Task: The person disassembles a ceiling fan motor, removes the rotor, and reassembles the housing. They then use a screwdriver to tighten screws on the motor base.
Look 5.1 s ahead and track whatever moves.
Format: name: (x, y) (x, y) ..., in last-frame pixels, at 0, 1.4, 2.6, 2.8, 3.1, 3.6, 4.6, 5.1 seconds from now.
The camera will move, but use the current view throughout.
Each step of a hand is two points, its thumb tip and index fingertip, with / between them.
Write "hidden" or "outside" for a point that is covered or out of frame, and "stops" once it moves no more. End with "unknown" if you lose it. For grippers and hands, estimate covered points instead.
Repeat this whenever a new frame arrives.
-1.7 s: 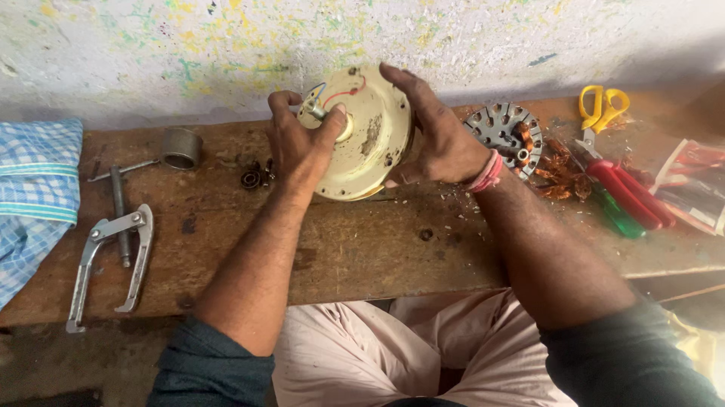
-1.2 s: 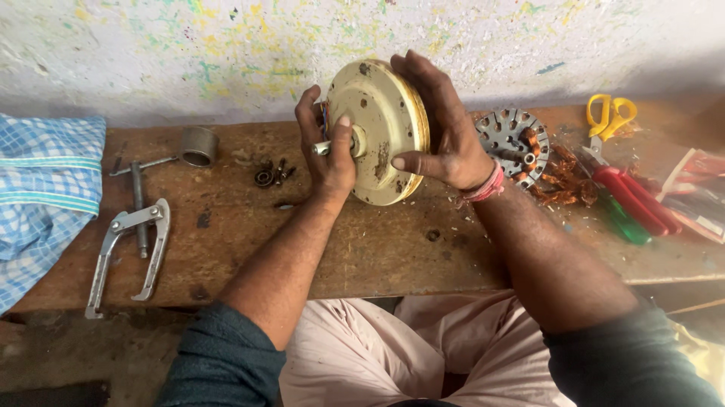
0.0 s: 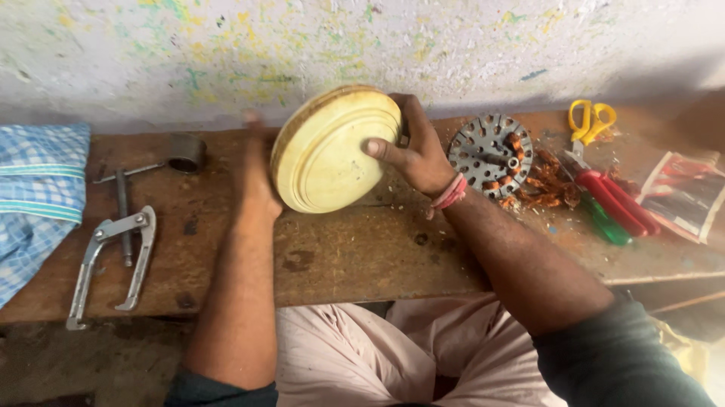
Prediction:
cream round motor cover: (338, 151) (351, 151) (347, 150) (349, 150) (354, 152) (352, 150) (351, 147) (358, 141)
fan motor housing with shaft and copper coils: (323, 96) hidden hidden hidden hidden hidden (344, 90) (354, 82)
left hand: (252, 117)/(274, 125) (324, 155)/(286, 151) (326, 154)/(278, 142) (322, 153)/(282, 152) (326, 149)/(288, 152) (326, 148)/(290, 151) (324, 157)/(280, 133) (350, 156)/(281, 130)
right hand: (366, 146)/(381, 102) (376, 153)/(415, 139) (381, 149)/(414, 145) (380, 155)/(416, 144) (380, 164)/(415, 149) (375, 169)/(414, 145) (368, 181)/(419, 100) (378, 156)/(421, 119)

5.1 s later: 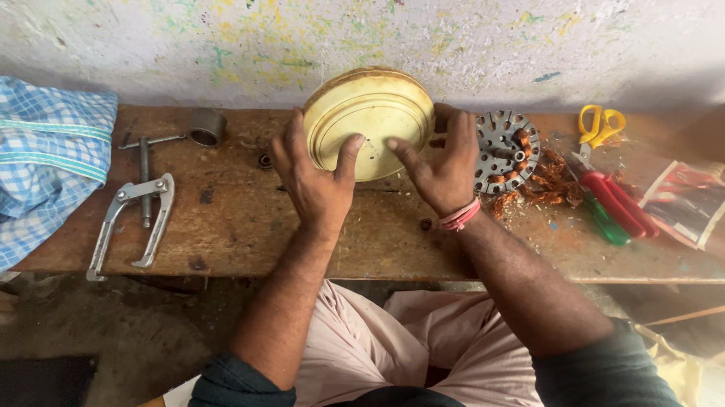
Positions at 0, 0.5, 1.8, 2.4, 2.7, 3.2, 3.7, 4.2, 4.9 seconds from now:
left hand: (360, 142)/(296, 112) (329, 118)/(296, 127) (304, 103)/(296, 126) (301, 104)/(297, 123) (302, 106)/(296, 124) (299, 110)/(315, 109) (302, 111)/(320, 109) (287, 104)/(320, 102) (304, 122)/(307, 115)
right hand: (387, 143)/(432, 109) (436, 110)/(441, 125) (448, 102)/(450, 130) (446, 105)/(448, 133) (452, 106)/(449, 133) (448, 103)/(432, 110) (454, 103)/(447, 128) (407, 132)/(436, 109) (408, 137)/(424, 117)

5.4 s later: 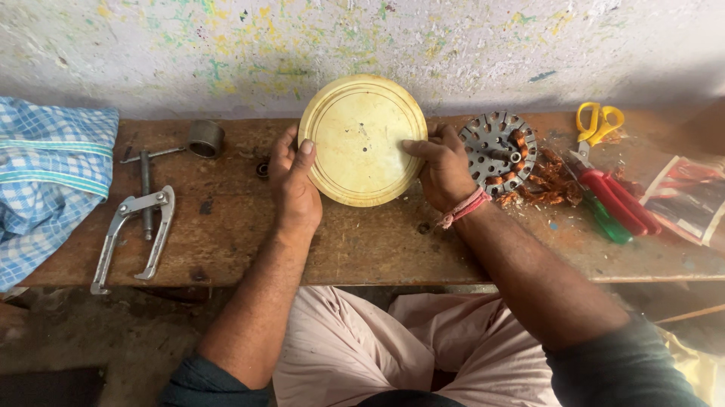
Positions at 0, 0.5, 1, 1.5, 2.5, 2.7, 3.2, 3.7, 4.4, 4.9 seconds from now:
cream round motor cover: (362, 140) (366, 141) (383, 135) (250, 234) (209, 228) (212, 227) (215, 221) stops
fan motor housing with shaft and copper coils: hidden hidden (322, 101) (367, 143) (363, 142) (364, 142) (361, 143) (373, 140) stops
left hand: (308, 145)/(304, 124) (317, 151)/(306, 131) (350, 169)/(305, 125) (268, 271)/(274, 249) (250, 270)/(249, 251) stops
right hand: (408, 142)/(420, 127) (419, 136)/(427, 123) (451, 130)/(450, 115) (409, 198)/(419, 193) (375, 146)/(370, 142) (370, 153)/(374, 140) (371, 154)/(369, 140) (393, 137)/(386, 125) (389, 148)/(385, 134) (377, 149)/(380, 138)

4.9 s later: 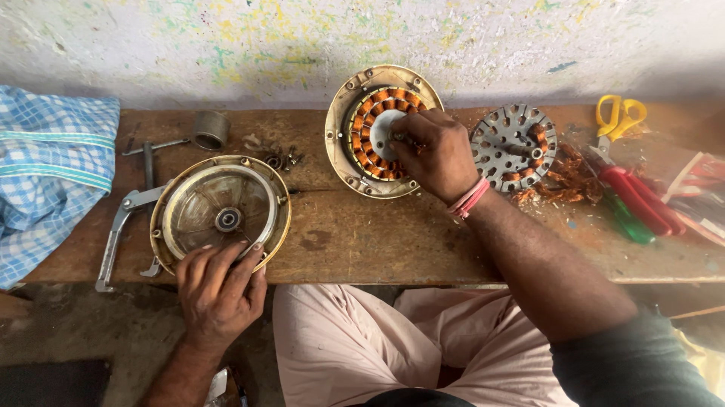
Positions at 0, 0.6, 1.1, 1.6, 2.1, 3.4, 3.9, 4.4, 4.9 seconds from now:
cream round motor cover: (221, 216) (220, 217) (223, 220) (222, 221) (332, 133) (395, 133) stops
fan motor housing with shaft and copper coils: (384, 131) (383, 133) (386, 133) (386, 134) (422, 153) hidden hidden hidden hidden
left hand: (261, 268)/(257, 247) (261, 266)/(257, 244) (263, 269)/(257, 247) (247, 265)/(235, 239) (271, 201)/(282, 162) (364, 149)/(329, 164) (362, 148)/(331, 157) (360, 149)/(330, 154) (360, 149)/(321, 143)
right hand: (390, 142)/(394, 130) (389, 147)/(400, 131) (387, 147)/(399, 126) (406, 131)/(414, 111) (465, 158)/(421, 95) (424, 130)/(454, 87) (425, 131)/(449, 92) (419, 136)/(447, 96) (418, 139)/(450, 99)

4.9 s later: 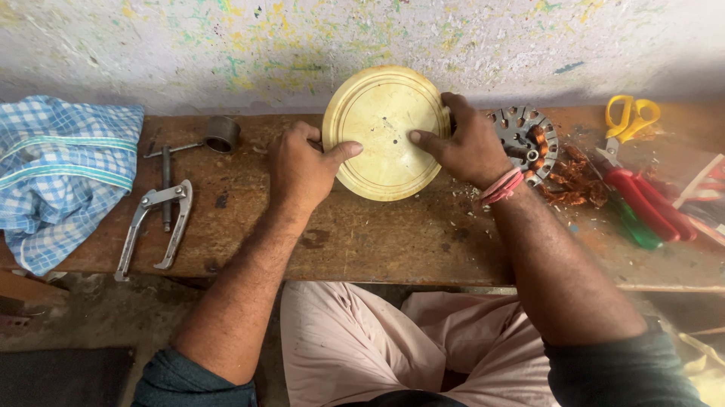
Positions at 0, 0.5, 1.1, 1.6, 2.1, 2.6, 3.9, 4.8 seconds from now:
cream round motor cover: (385, 133) (383, 135) (382, 131) (377, 130) (374, 126) (385, 187) (381, 237) (377, 238)
fan motor housing with shaft and copper coils: hidden hidden hidden hidden (376, 67) (390, 155) (386, 176) (383, 177)
left hand: (356, 149)/(321, 143) (356, 145)/(320, 136) (338, 104)/(331, 118) (331, 106)/(335, 127) (303, 121)/(326, 137) (340, 130)/(373, 140) (346, 162)/(348, 134) (324, 135)/(347, 127)
right hand: (412, 138)/(446, 100) (409, 137)/(444, 100) (426, 95)/(438, 79) (430, 82)/(426, 109) (446, 89)/(436, 99) (452, 155)/(451, 144) (424, 164)/(419, 136) (408, 170)/(438, 173)

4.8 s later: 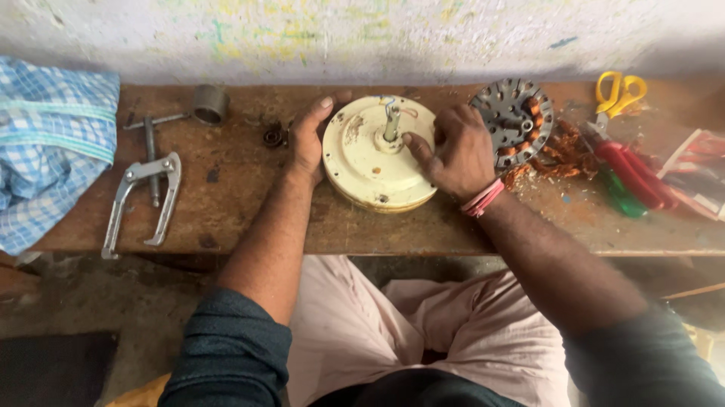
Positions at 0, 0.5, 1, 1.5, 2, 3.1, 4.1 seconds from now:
left hand: (326, 102)/(348, 96) (333, 107)/(351, 96) (344, 123)/(353, 102) (343, 127)/(353, 101) (371, 120)/(352, 111) (375, 120)/(364, 117) (288, 144)/(288, 125)
right hand: (412, 140)/(442, 144) (409, 141)/(421, 117) (392, 167)/(401, 112) (392, 172)/(393, 115) stops

